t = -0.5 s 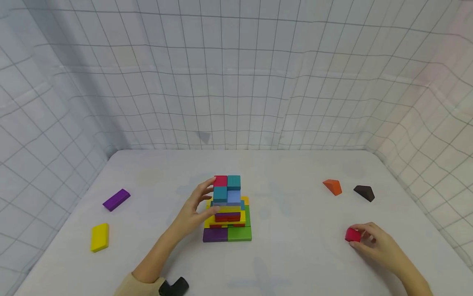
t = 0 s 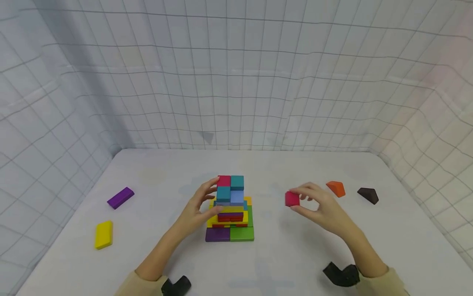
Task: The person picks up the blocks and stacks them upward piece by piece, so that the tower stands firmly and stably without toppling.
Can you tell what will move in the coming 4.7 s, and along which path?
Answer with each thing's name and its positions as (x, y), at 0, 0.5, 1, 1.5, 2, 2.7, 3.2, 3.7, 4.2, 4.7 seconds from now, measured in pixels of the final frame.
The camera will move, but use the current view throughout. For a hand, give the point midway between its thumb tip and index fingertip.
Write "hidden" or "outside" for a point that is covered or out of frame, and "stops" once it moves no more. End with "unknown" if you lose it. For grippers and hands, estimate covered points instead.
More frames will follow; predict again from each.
red cube block: (292, 199) (243, 197) (239, 195) stops
yellow rectangular block: (103, 234) (103, 234) (103, 234) (103, 234) (103, 234) (103, 234) (103, 234) (107, 233) (120, 228) (190, 179)
left hand: (213, 192) (213, 193) (213, 193) (213, 193) (214, 193) (196, 187) (130, 207) (106, 227) (113, 229) (180, 182)
right hand: (284, 202) (235, 200) (232, 199) (230, 198) (233, 192) stops

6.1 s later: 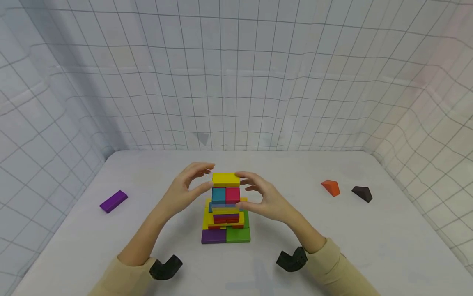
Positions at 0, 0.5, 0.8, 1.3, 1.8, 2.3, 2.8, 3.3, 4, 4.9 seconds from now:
purple rectangular block: (114, 201) (114, 201) (114, 201) (126, 193) (182, 181) (218, 194) (224, 192) stops
left hand: (204, 175) (119, 191) (103, 199) (116, 196) (168, 187) (204, 198) (211, 195) stops

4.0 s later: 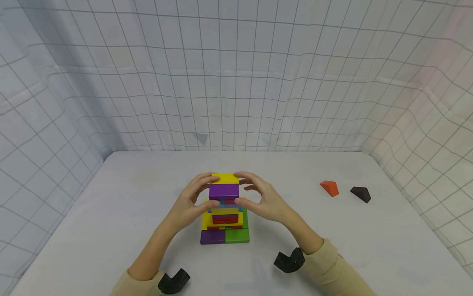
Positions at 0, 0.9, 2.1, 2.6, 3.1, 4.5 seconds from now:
orange triangular block: (330, 188) (330, 188) (288, 163) (227, 174) (224, 175) (223, 174)
right hand: (228, 187) (247, 174) (283, 165) (222, 175) (218, 174) (354, 189)

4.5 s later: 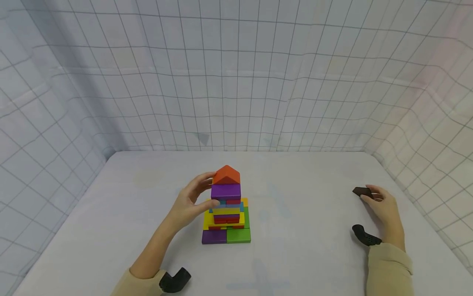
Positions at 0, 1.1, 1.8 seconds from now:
dark brown triangular block: (363, 192) (237, 186) hidden
right hand: (356, 189) (232, 187) unknown

